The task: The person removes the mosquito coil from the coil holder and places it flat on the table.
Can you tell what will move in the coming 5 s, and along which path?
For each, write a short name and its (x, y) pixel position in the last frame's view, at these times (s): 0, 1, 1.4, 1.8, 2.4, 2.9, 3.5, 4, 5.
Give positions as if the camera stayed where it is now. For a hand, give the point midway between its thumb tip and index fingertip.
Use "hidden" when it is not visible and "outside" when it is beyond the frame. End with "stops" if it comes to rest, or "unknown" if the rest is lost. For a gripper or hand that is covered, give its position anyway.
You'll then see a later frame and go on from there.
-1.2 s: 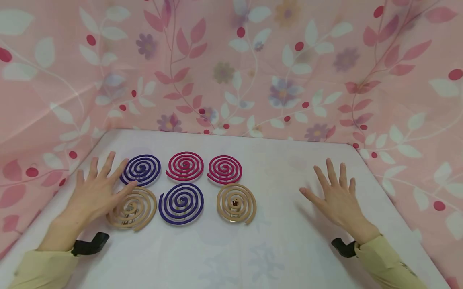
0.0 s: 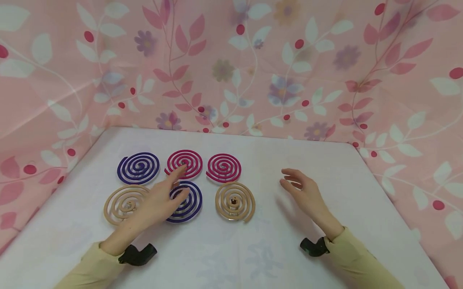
beige mosquito coil: (235, 202) (235, 202) (235, 202) (235, 202) (235, 201) (236, 200) (243, 181) (247, 171) (250, 153)
left hand: (186, 179) (213, 202) (214, 204) (215, 204) (215, 203) (216, 202) (223, 183) (228, 172) (233, 155)
right hand: (280, 177) (261, 185) (254, 192) (253, 193) (254, 192) (254, 192) (260, 179) (264, 169) (267, 152)

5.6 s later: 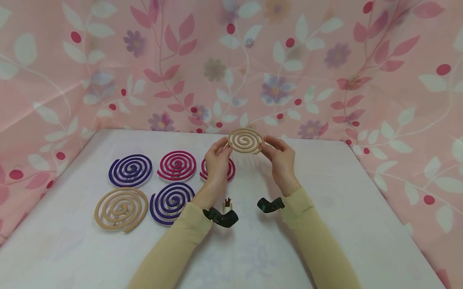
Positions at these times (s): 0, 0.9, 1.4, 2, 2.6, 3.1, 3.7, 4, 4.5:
beige mosquito coil: (245, 141) (248, 133) (251, 137) (254, 147) stops
left hand: (228, 141) (229, 135) (234, 139) (241, 146) (243, 151) (246, 153) (245, 153) (242, 145) (227, 131)
right hand: (263, 140) (265, 132) (267, 137) (268, 148) (268, 151) (267, 152) (266, 151) (268, 143) (262, 131)

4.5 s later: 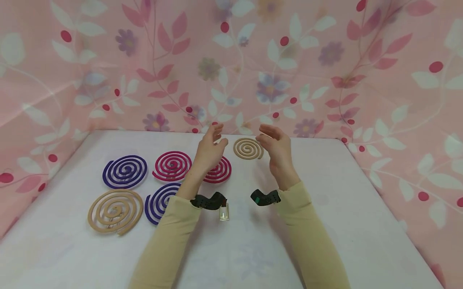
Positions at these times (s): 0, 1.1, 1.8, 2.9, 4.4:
left hand: (222, 131) (188, 141) (193, 151) (195, 157) (196, 158)
right hand: (258, 130) (244, 141) (237, 150) (231, 163) (229, 163)

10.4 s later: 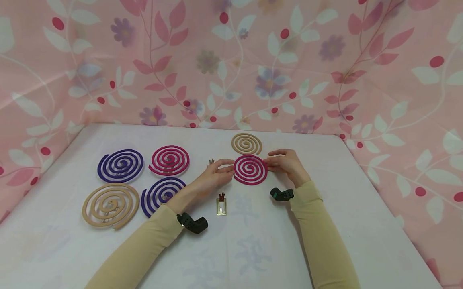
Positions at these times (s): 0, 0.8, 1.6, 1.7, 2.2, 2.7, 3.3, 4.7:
left hand: (232, 169) (234, 166) (235, 164) (236, 164) (231, 155) (216, 150) (180, 153) (148, 182)
right hand: (267, 157) (267, 155) (264, 154) (265, 153) (266, 144) (255, 136) (238, 140) (184, 190)

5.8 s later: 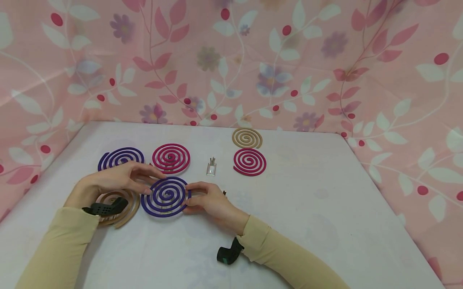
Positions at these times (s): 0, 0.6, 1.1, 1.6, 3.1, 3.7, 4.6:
purple mosquito coil: (166, 196) (166, 195) (168, 190) (174, 184) (194, 169) (209, 168) (236, 169)
left hand: (155, 186) (154, 185) (154, 182) (156, 176) (172, 163) (186, 163) (211, 162)
right hand: (182, 197) (183, 196) (186, 191) (191, 182) (212, 167) (228, 165) (254, 164)

